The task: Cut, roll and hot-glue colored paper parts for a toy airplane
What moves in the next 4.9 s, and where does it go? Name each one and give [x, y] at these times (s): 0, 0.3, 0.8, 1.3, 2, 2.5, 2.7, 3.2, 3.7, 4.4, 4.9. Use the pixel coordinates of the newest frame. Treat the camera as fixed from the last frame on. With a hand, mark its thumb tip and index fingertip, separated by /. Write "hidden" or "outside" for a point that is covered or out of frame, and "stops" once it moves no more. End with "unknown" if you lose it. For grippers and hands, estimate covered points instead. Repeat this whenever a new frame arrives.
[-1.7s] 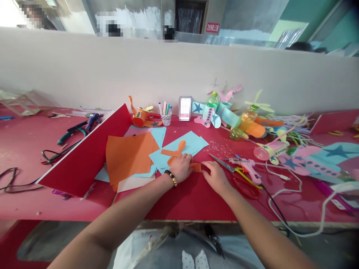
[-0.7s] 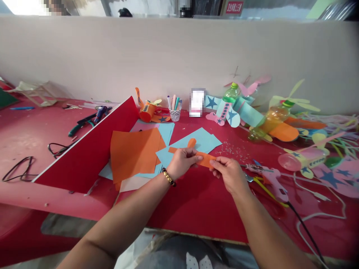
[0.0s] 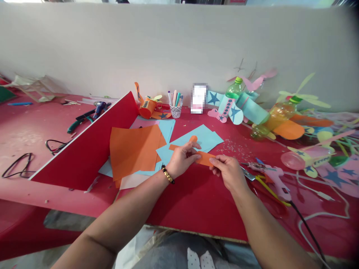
orange paper wing with rounded ends: [205, 158] [205, 160] [203, 162] [202, 164] [202, 164] [202, 164] [202, 164] [202, 164] [204, 166] [204, 162] [207, 159]
left hand: [202, 156]/[201, 150] [202, 158]/[199, 154] [201, 159]/[197, 158] [200, 159]/[196, 159] [200, 159]/[195, 159] [201, 159]/[195, 159] [201, 159]/[195, 159] [201, 160]/[195, 159] [203, 160]/[196, 156] [203, 160]/[198, 161] [205, 161]/[203, 160]

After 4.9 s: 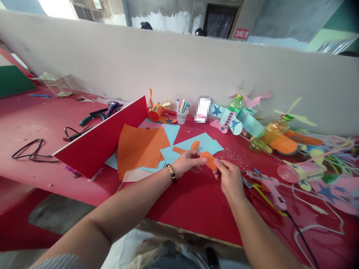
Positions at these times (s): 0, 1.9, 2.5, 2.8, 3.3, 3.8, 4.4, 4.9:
orange paper wing with rounded ends: [209, 160] [197, 154] [196, 153] [196, 153] [197, 154] [199, 157] [198, 160] [207, 177]
red and yellow scissors: [251, 186] hidden [214, 185] [216, 186] [216, 188] [215, 186] [218, 187] [228, 162]
left hand: [208, 160]/[205, 160] [201, 154]/[202, 155] [200, 154]/[202, 154] [200, 154]/[202, 153] [200, 155]/[202, 156] [203, 159]/[204, 159] [205, 164]/[205, 164] [206, 180]/[203, 179]

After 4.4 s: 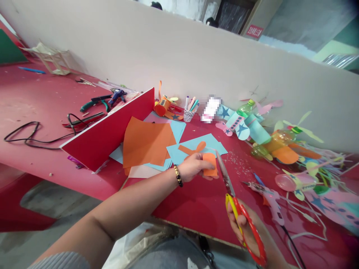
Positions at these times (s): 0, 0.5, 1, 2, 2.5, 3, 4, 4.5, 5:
orange paper wing with rounded ends: [210, 164] [218, 182] [220, 170] [212, 153] [209, 152] [209, 151] [211, 155] [214, 158] [218, 167]
red and yellow scissors: [231, 194] [245, 171] [261, 173] [233, 196] [226, 192] [225, 193] [225, 188] [230, 188] [238, 186]
left hand: [218, 169]/[216, 169] [217, 185]/[214, 184] [222, 172]/[221, 171] [214, 154]/[215, 153] [212, 152]/[213, 151] [212, 152]/[213, 150] [215, 155]/[215, 153] [218, 160]/[212, 160] [221, 174]/[208, 167]
right hand: [235, 210]/[231, 212] [225, 186]/[233, 180] [238, 178]/[239, 179] [238, 212]/[227, 208] [229, 208]/[222, 206] [229, 208]/[224, 209] [226, 201]/[222, 204] [227, 199]/[228, 206] [238, 192]/[243, 189]

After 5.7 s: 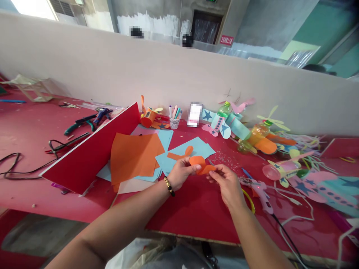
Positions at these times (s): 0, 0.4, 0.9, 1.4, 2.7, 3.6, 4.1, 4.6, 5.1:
orange paper wing with rounded ends: [201, 165] [202, 173] [201, 167] [203, 170] [203, 177] [204, 175] [204, 176] [203, 177] [203, 179]
left hand: [202, 167]/[199, 167] [201, 167]/[199, 165] [198, 162]/[201, 162] [200, 168]/[196, 170] [199, 162]/[196, 162] [207, 174]/[205, 173] [206, 175]/[205, 173] [206, 175]/[199, 173] [206, 177]/[198, 175]
right hand: [210, 171]/[212, 170] [213, 172]/[212, 175] [205, 173]/[205, 166] [207, 172]/[207, 172] [206, 175]/[207, 173] [208, 172]/[207, 169] [207, 174]/[207, 172] [208, 175]/[207, 174] [207, 174]/[206, 176]

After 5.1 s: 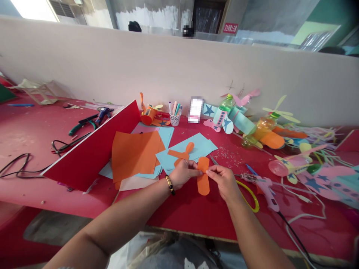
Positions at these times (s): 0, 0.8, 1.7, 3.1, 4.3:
left hand: [206, 174]/[198, 172] [202, 169]/[196, 166] [201, 169]/[200, 163] [204, 173]/[200, 167] [204, 173]/[197, 163]

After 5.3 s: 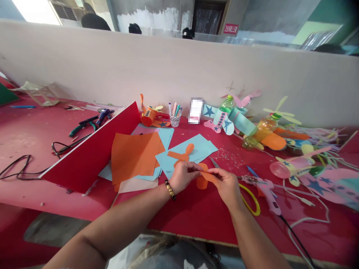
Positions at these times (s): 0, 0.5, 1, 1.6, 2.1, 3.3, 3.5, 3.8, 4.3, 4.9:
orange paper wing with rounded ends: [204, 175] [205, 173] [205, 169] [207, 149] [192, 141] [195, 142] stops
long light blue paper sheet: [195, 149] [195, 149] [195, 149] [195, 149] [189, 158] [199, 155] [205, 153] [205, 151] [226, 170] [205, 180]
orange paper propeller: [186, 155] [186, 155] [186, 155] [186, 155] [183, 155] [194, 154] [198, 155] [191, 151] [185, 158] [185, 158]
narrow orange paper strip: [177, 155] [177, 155] [177, 155] [177, 155] [179, 156] [181, 155] [177, 155] [170, 155] [170, 160] [170, 160]
left hand: [204, 173]/[204, 172] [204, 174]/[203, 174] [203, 172]/[203, 167] [189, 155]/[188, 152] [181, 159]/[180, 153] [178, 158]/[179, 153] [186, 155]/[187, 145] [192, 168]/[195, 159] [218, 178]/[217, 169] [207, 171]/[205, 175]
right hand: [208, 174]/[207, 172] [208, 174]/[206, 172] [210, 173]/[210, 164] [207, 148]/[208, 148] [193, 140]/[193, 137] [223, 146]/[224, 148] [226, 147]/[231, 149] [233, 141]/[237, 143] [264, 166]/[260, 170] [214, 162]/[215, 153]

